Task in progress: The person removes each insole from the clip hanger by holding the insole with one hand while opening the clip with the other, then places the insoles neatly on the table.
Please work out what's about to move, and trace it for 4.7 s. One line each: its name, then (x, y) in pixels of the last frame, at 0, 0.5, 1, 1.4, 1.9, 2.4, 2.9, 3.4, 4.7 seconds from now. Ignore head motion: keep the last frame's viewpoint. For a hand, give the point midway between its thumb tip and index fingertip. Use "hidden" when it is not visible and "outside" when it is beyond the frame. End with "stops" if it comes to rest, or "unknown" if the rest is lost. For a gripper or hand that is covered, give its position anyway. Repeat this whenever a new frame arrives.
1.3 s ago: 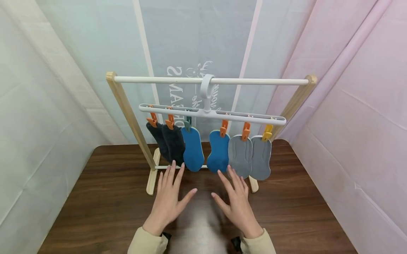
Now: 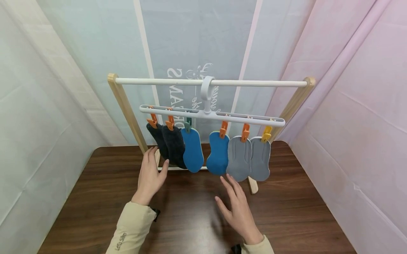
dark fleece insole: (158, 140) (158, 140) (158, 140) (159, 139) (158, 140) (157, 147) (157, 154) (155, 157) (151, 160)
left hand: (163, 154) (161, 149) (159, 143) (158, 140) (157, 141) (154, 146) (153, 151) (151, 152) (148, 155)
right hand: (222, 190) (222, 192) (223, 194) (223, 194) (222, 194) (221, 193) (206, 188) (187, 176) (154, 147)

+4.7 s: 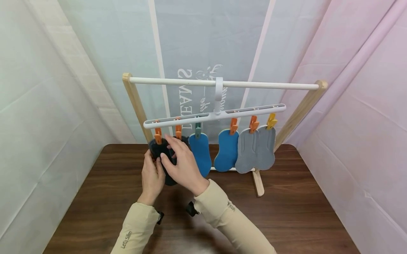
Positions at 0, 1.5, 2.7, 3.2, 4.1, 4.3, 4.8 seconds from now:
dark fleece insole: (160, 158) (163, 171) (166, 211) (173, 224) (173, 227) stops
dark fleece insole: (182, 142) (182, 142) (182, 142) (182, 142) (182, 142) (182, 142) (168, 147)
left hand: (157, 153) (155, 158) (162, 186) (169, 201) (172, 178) (170, 154) (173, 141)
right hand: (164, 146) (157, 133) (155, 131) (157, 131) (165, 135) (166, 136) (170, 138)

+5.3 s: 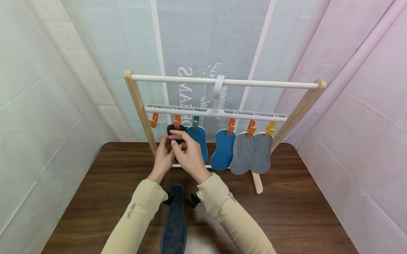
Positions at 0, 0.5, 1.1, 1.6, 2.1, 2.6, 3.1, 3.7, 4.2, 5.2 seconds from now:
dark fleece insole: (174, 144) (174, 146) (174, 150) (175, 154) (175, 156) (175, 166) (167, 178) (167, 212) (169, 221) (174, 223)
left hand: (176, 140) (177, 142) (176, 145) (175, 146) (173, 149) (173, 157) (162, 166) (166, 190) (167, 194) (172, 206)
right hand: (172, 136) (175, 134) (180, 130) (177, 125) (174, 122) (175, 121) (172, 120) (173, 120) (173, 122) (174, 128)

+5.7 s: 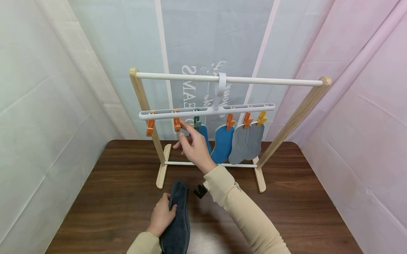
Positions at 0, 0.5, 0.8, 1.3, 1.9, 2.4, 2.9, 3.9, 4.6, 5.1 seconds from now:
blue insole: (204, 139) (204, 139) (204, 139) (197, 148) (203, 148) (203, 150) (199, 151) (196, 158) (193, 172) (191, 186)
left hand: (175, 203) (175, 197) (183, 177) (193, 156) (197, 147) (193, 144) (191, 144) (190, 151) (187, 165) (187, 177)
right hand: (181, 127) (184, 128) (185, 130) (199, 137) (212, 130) (202, 125) (196, 121) stops

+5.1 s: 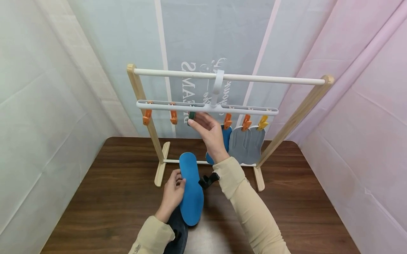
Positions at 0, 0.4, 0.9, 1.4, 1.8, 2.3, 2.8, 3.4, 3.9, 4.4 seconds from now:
blue insole: (191, 189) (193, 202) (197, 209) (202, 213) (206, 216) (210, 220) stops
left hand: (186, 176) (189, 184) (194, 190) (198, 193) (203, 197) (210, 205) (209, 203) (208, 205) (206, 202) (209, 171)
right hand: (195, 117) (193, 116) (194, 116) (196, 117) (198, 119) (202, 126) (210, 134) (220, 135) (223, 135) (227, 135)

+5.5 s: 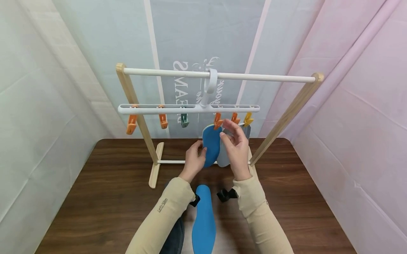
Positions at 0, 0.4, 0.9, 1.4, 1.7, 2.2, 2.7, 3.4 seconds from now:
blue insole: (211, 146) (210, 148) (212, 151) (212, 152) (211, 152) (211, 158) (204, 167) (193, 189)
left hand: (210, 146) (208, 147) (210, 150) (210, 151) (210, 151) (210, 158) (202, 164) (190, 179)
right hand: (227, 126) (227, 125) (223, 122) (222, 120) stops

